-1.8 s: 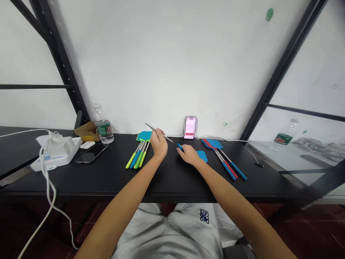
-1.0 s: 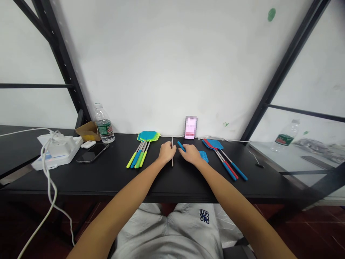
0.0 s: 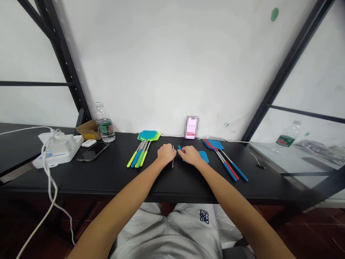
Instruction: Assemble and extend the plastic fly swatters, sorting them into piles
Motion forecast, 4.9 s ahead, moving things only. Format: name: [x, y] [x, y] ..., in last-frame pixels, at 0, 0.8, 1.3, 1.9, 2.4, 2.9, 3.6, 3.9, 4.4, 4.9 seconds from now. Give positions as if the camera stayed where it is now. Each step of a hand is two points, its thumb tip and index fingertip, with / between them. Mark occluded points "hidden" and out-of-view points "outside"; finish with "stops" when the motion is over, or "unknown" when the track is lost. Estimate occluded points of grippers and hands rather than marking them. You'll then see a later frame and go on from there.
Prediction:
telescopic metal rod: [173, 156] [179, 154] [179, 153] [180, 151] [177, 151] [178, 149] [177, 145] [181, 146] [187, 148] [188, 148]
blue handle grip: [181, 151] [181, 162] [184, 164] [181, 160] [179, 163] hidden hidden hidden [181, 152] [182, 152]
blue fly swatter head: [203, 156] [203, 156] [203, 156] [203, 156] [203, 156] [198, 157] [193, 156] [198, 145] [199, 139] [200, 139]
left hand: [174, 150]/[172, 151] [179, 150]/[179, 159] [181, 151]/[180, 158] [179, 151]/[177, 153] [180, 154]/[174, 149] [176, 154]/[172, 152] [175, 151]/[173, 149] [180, 151]/[177, 151] [185, 152]/[182, 156] [186, 152]/[183, 156]
right hand: [179, 150]/[183, 156] [180, 150]/[181, 157] [180, 152]/[182, 157] [181, 150]/[182, 153] [186, 146]/[186, 150] [192, 154]/[203, 150] [192, 149]/[198, 149] [203, 139]/[205, 140] [207, 137]/[208, 138] [207, 138]/[206, 138]

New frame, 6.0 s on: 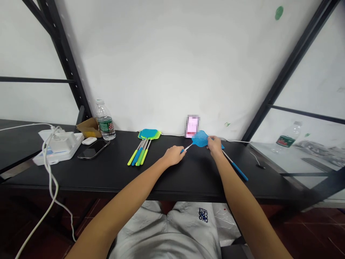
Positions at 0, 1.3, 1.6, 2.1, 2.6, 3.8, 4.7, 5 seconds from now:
telescopic metal rod: [189, 147] [189, 148] [189, 147] [189, 147] [189, 144] [188, 145] [197, 143] [196, 143]
blue fly swatter head: [201, 139] [200, 139] [199, 138] [198, 138] [200, 135] [201, 134] [227, 133] [230, 134]
right hand: [208, 137]/[207, 137] [205, 137]/[206, 137] [203, 136]/[205, 135] [203, 136]/[204, 135] [204, 133]/[204, 135] [188, 138]/[195, 145] [212, 134]/[217, 140] [214, 134]/[219, 140]

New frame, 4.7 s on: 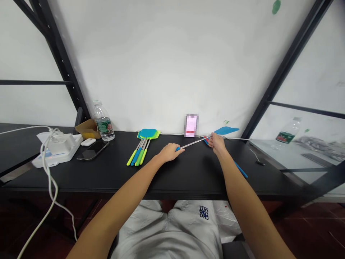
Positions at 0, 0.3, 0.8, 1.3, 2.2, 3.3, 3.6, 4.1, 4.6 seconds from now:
telescopic metal rod: [195, 142] [195, 141] [195, 141] [193, 141] [188, 144] [194, 143] [194, 142] [192, 142] [190, 141]
blue fly swatter head: [225, 131] [228, 131] [229, 132] [227, 131] [212, 133] [220, 132] [217, 131] [217, 134] [211, 134]
left hand: [184, 150]/[177, 154] [182, 149]/[175, 153] [179, 148]/[174, 151] [177, 149]/[173, 151] [181, 150]/[177, 153] [185, 149]/[180, 156] [183, 149]/[182, 153] [178, 148]/[178, 151] [177, 148]/[178, 150]
right hand: [211, 132]/[216, 138] [213, 133]/[218, 138] [213, 133]/[218, 138] [211, 132]/[216, 138] [196, 135]/[202, 142] [206, 132]/[210, 138] [213, 132]/[212, 137] [220, 133]/[220, 135] [212, 132]/[213, 134]

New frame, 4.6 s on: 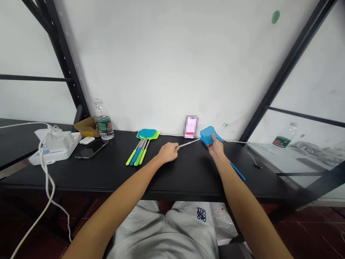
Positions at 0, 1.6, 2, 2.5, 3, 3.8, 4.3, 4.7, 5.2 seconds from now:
telescopic metal rod: [189, 142] [150, 137] [148, 140] [148, 141] hidden hidden hidden hidden hidden
blue fly swatter head: [210, 136] [154, 130] [150, 132] stops
red fly swatter head: [207, 143] [207, 143] [205, 143] [204, 143] [199, 137] [174, 140] [220, 133] [219, 139] [204, 141]
telescopic metal rod: hidden hidden hidden hidden hidden hidden hidden [194, 142] [184, 151]
red handle grip: hidden hidden hidden [235, 174] [228, 166] [209, 152] [197, 142] [182, 145] [177, 154]
left hand: [177, 149]/[178, 151] [152, 141]/[147, 141] [149, 145]/[144, 142] [147, 147]/[144, 143] [150, 140]/[146, 141] [178, 152]/[176, 150] [177, 152]/[175, 151] [176, 152]/[175, 150] [181, 155]/[176, 156]
right hand: [211, 134]/[212, 136] [206, 148]/[213, 145] [209, 150]/[212, 146] [209, 150]/[211, 147] [205, 146]/[204, 143] [180, 144]/[179, 143] [207, 133]/[204, 139] [201, 136]/[197, 141] [187, 145]/[187, 149]

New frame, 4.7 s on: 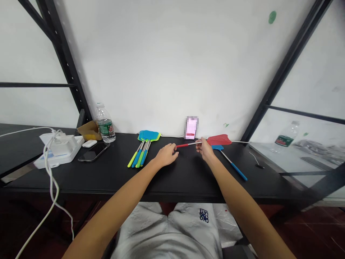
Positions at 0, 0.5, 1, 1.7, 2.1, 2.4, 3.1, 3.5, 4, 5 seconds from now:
red fly swatter head: [219, 140] [204, 142] [209, 139] [215, 136] [211, 136] [204, 138] [187, 146] [188, 150] stops
telescopic metal rod: [195, 143] [185, 152] [188, 150] [196, 154] [193, 154] [186, 158] [167, 167] [164, 158] stops
red handle grip: [182, 146] [178, 155] [179, 155] [173, 151] [171, 151] [167, 151] [154, 150] stops
left hand: [177, 153]/[176, 152] [182, 157]/[177, 157] [183, 157]/[177, 161] [174, 153]/[171, 153] [171, 152]/[169, 152] [182, 149]/[177, 153] [181, 154]/[178, 159] stops
right hand: [201, 137]/[198, 142] [188, 146]/[188, 150] [195, 143]/[195, 145] [203, 139]/[202, 143] [204, 138]/[201, 142] [197, 139]/[194, 144] [187, 144]/[186, 149] [194, 143]/[193, 146] stops

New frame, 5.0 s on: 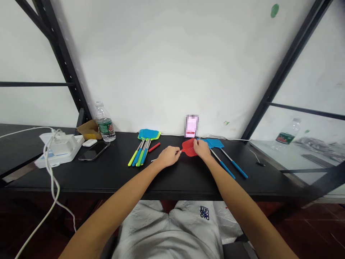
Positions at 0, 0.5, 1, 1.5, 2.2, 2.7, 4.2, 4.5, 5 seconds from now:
telescopic metal rod: [165, 156] [165, 156] [165, 156] [163, 155] [165, 136] hidden [186, 145] [184, 151] [183, 151]
left hand: [181, 152]/[179, 157] [181, 151]/[178, 156] [183, 150]/[178, 156] [182, 146]/[175, 156] [173, 135]/[165, 145] unknown
right hand: [195, 139]/[195, 145] [196, 139]/[195, 144] [198, 136]/[197, 142] [200, 137]/[199, 142] [195, 146]/[197, 148] [197, 144]/[197, 146] [183, 140]/[185, 146] [183, 142]/[186, 149] [183, 144]/[186, 150]

